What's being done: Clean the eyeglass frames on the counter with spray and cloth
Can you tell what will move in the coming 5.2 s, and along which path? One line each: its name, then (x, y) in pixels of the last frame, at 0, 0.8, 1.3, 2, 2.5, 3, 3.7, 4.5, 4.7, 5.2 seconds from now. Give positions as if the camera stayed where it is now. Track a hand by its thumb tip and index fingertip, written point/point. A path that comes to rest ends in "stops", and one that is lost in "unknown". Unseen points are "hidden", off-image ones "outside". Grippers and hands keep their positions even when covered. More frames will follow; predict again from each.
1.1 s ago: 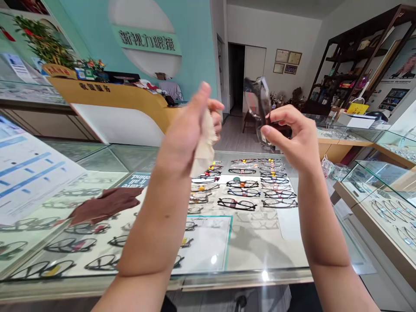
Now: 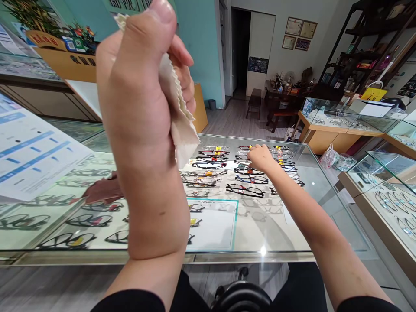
black eyeglasses with red-accented temples: (242, 158) (242, 158) (249, 154) hidden hidden hidden hidden (289, 103) (286, 103) hidden
beige cleaning cloth: (179, 117) (190, 116) (194, 121) (216, 144) (212, 149) (209, 147) (229, 104) (217, 93) (208, 89) (229, 124)
left hand: (164, 19)/(185, 65) (193, 15)/(191, 73) (203, 35)/(205, 81) (261, 97)/(253, 115) (245, 104)/(247, 106) (246, 83)/(240, 109) (258, 101)/(246, 102) (233, 87)/(236, 85) (223, 80)/(227, 79) (244, 111)/(245, 95)
right hand: (249, 165)/(250, 159) (250, 155)/(251, 159) (253, 153)/(252, 159) (266, 120)/(249, 103) (262, 124)/(243, 100) (257, 129)/(240, 110) (264, 105)/(259, 110) (273, 111)/(277, 118) (271, 111)/(276, 120) (288, 102)/(290, 112)

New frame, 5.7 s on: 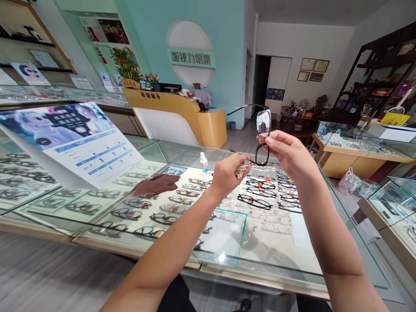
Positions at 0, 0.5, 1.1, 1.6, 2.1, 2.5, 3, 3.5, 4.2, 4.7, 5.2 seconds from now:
black eyeglasses with red-accented temples: (263, 138) (279, 128) (284, 125) (282, 126) (293, 134) (288, 170) (281, 176) (273, 181) (273, 181) (280, 177) (278, 177)
beige cleaning cloth: (239, 172) (212, 157) (214, 170) (225, 164) (233, 173) (243, 184) (249, 192) (248, 190) (251, 192) (237, 174) (203, 176)
small white spray bottle: (204, 163) (204, 161) (204, 160) (226, 150) (235, 155) (244, 164) (250, 170) (250, 174) (254, 179) (229, 154) (200, 154)
left hand: (250, 164)/(250, 164) (218, 147)/(203, 144) (217, 157)/(211, 156) (237, 149)/(233, 147) (246, 155)/(243, 155) (255, 163)/(251, 168) (260, 170)/(258, 174) (242, 155)/(255, 180) (263, 173)/(254, 184) (242, 156)/(238, 160) (206, 154)/(204, 155)
right hand: (262, 139)/(266, 143) (278, 126)/(281, 132) (284, 124)/(288, 132) (283, 125)/(285, 130) (293, 132)/(295, 139) (290, 168)/(288, 170) (282, 175)/(281, 179) (274, 180)/(276, 185) (274, 180)/(275, 185) (280, 177)/(279, 181) (280, 177)/(280, 179)

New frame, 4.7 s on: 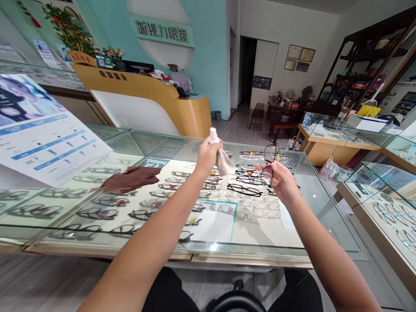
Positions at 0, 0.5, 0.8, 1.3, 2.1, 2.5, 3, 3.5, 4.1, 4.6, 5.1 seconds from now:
beige cleaning cloth: (224, 164) (187, 168) (189, 170) (207, 168) (245, 164) (250, 172) (251, 172) (249, 181) (254, 180) (253, 181) (254, 183)
small white spray bottle: (215, 141) (181, 144) (185, 150) (189, 151) (192, 153) stops
left hand: (229, 145)/(225, 149) (188, 145)/(186, 145) (191, 153)/(186, 149) (196, 152)/(188, 149) (241, 163)/(241, 150) (246, 158)/(252, 160) (250, 162)/(253, 158) (258, 170)/(256, 167) (255, 172)/(257, 166) (254, 168)/(252, 172) (260, 171)/(256, 173)

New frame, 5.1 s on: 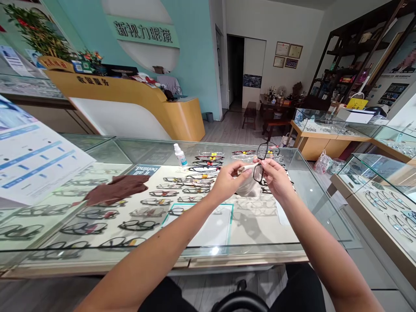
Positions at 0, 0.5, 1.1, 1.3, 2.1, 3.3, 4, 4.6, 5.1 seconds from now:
black eyeglasses with red-accented temples: (260, 162) (256, 165) (256, 165) (255, 165) (256, 165) (263, 161) (271, 156) (264, 163) (256, 166)
left hand: (252, 169)/(250, 171) (261, 180)/(250, 171) (262, 178)/(258, 178) (262, 175)/(255, 174) (264, 179)/(255, 171) (258, 173)/(251, 173) (253, 177)/(251, 178) (242, 174)/(254, 172) (257, 182)/(253, 176)
right hand: (261, 160)/(262, 165) (257, 164)/(256, 168) (257, 165)/(257, 168) (256, 166)/(257, 169) (257, 164)/(259, 169) (263, 159)/(264, 163) (273, 154)/(272, 160) (265, 161)/(266, 167) (257, 167)/(258, 172)

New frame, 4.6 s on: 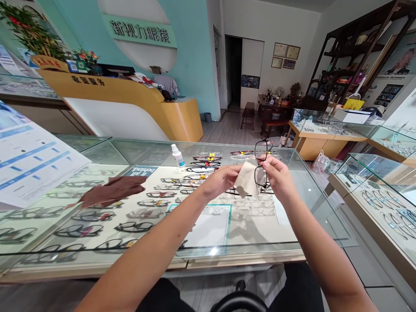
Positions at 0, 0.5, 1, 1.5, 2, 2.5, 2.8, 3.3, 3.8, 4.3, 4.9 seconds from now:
black eyeglasses with red-accented temples: (261, 163) (254, 166) (255, 166) (254, 165) (251, 168) (252, 167) (252, 167) (252, 174) (250, 178) (249, 180) (244, 183)
beige cleaning cloth: (246, 179) (248, 179) (247, 184) (253, 183) (246, 181) (247, 182) (249, 182) (243, 169) (243, 180) (239, 184) (236, 194)
left hand: (239, 174)/(252, 172) (255, 182)/(251, 176) (256, 176)/(247, 179) (261, 183)/(254, 186) (251, 169)/(242, 185) (260, 184)/(252, 179) (253, 170)/(243, 185) (237, 157)/(246, 168) (246, 169)/(243, 172) (253, 180)/(244, 174) (242, 161)/(237, 179)
right hand: (262, 161)/(264, 167) (254, 167)/(255, 172) (256, 166)/(257, 171) (256, 166)/(257, 171) (254, 169)/(255, 174) (255, 167)/(255, 174) (254, 167)/(253, 171) (249, 172)/(253, 178) (249, 176)/(252, 182) (249, 177)/(248, 183) (244, 180)/(243, 185)

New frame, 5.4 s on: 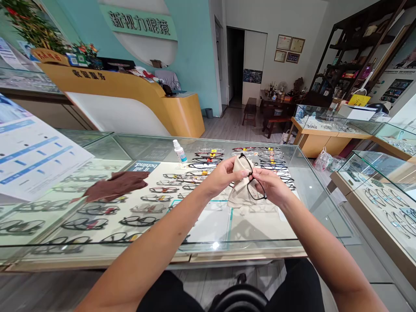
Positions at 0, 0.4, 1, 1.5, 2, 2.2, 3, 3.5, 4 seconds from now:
black eyeglasses with red-accented temples: (251, 176) (246, 180) (251, 176) (245, 180) (256, 169) (258, 167) (260, 162) (272, 159) (269, 150)
beige cleaning cloth: (242, 182) (236, 189) (243, 184) (236, 184) (244, 176) (246, 177) (247, 157) (230, 181) (232, 151)
left hand: (252, 176)/(245, 168) (255, 174)/(240, 174) (252, 173)/(245, 168) (247, 158)/(240, 174) (236, 151)/(243, 156) (240, 154)/(245, 157) (241, 158)/(249, 160) (237, 154)/(233, 166) (256, 153)/(246, 131)
right hand: (251, 174)/(250, 178) (247, 180)/(248, 184) (251, 173)/(253, 178) (247, 178)/(248, 183) (260, 166)/(257, 172) (261, 163)/(259, 166) (256, 168)/(255, 172) (274, 154)/(274, 161) (271, 144)/(274, 154)

